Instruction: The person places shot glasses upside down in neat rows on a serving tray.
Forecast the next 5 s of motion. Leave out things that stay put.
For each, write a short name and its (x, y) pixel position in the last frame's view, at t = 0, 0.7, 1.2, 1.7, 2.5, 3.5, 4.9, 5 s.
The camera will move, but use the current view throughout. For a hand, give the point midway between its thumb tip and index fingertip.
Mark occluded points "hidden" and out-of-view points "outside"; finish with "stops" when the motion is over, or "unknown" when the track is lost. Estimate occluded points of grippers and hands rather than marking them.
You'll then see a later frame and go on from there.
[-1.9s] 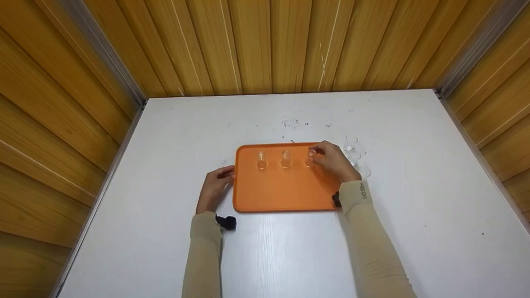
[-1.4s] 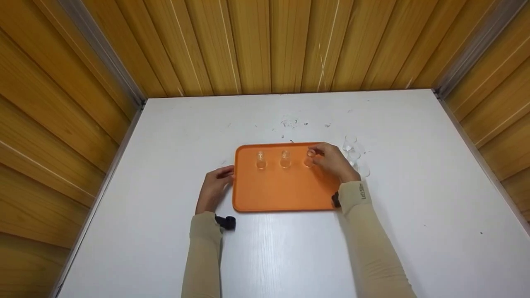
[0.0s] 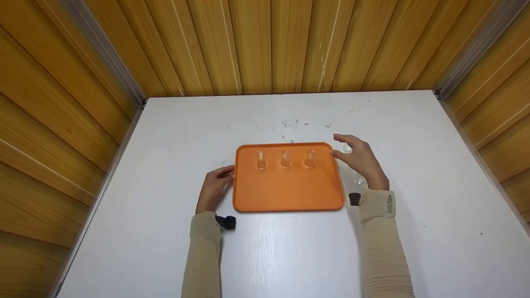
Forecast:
right hand: (337, 147) (360, 154) (367, 166) (365, 176) (364, 183) (362, 184) (361, 178) (359, 178)

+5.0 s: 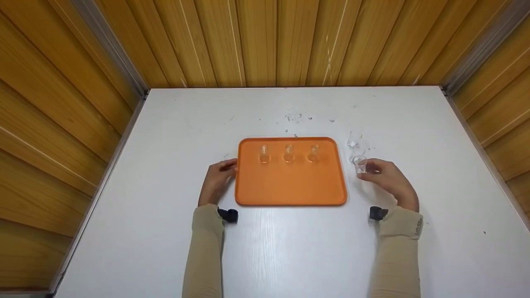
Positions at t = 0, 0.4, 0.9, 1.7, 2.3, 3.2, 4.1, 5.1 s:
clear shot glass: (360, 165) (352, 164) (334, 166) (298, 166) (276, 174) (267, 177) stops
right hand: (363, 173) (356, 173) (338, 171) (304, 172) (284, 179) (276, 181) (274, 173) (269, 174)

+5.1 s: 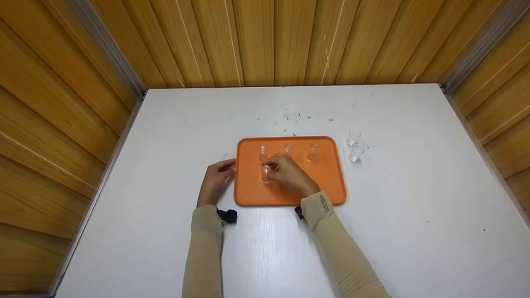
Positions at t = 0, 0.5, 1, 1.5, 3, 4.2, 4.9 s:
right hand: (269, 174) (269, 172) (276, 167) (293, 155) (360, 144) (358, 159) (358, 161)

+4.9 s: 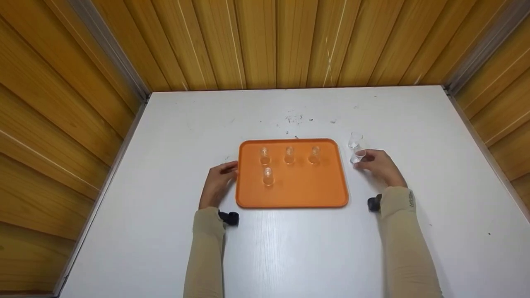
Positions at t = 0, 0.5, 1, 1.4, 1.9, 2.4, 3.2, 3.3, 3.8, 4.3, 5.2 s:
clear shot glass: (358, 156) (358, 155) (355, 150) (350, 146) (339, 147) (321, 155) (304, 164) (303, 165) (299, 167) (296, 169) (295, 173)
right hand: (360, 164) (359, 164) (358, 160) (353, 155) (341, 156) (327, 162) (311, 170) (310, 170) (308, 170) (305, 169) (296, 171)

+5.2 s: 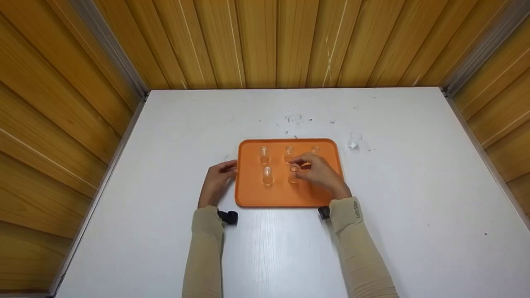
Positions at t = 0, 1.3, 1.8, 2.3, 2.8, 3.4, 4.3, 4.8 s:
right hand: (296, 171) (304, 162) (323, 146) (350, 136) (362, 138) (360, 142) (355, 149) (355, 151)

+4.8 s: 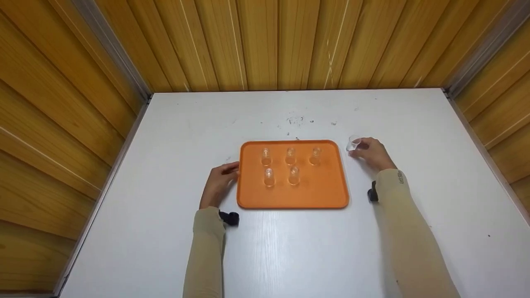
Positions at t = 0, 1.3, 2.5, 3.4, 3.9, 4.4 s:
clear shot glass: (354, 143) (356, 140) (333, 164) (322, 169) stops
right hand: (357, 152) (357, 148) (336, 167) (331, 170) stops

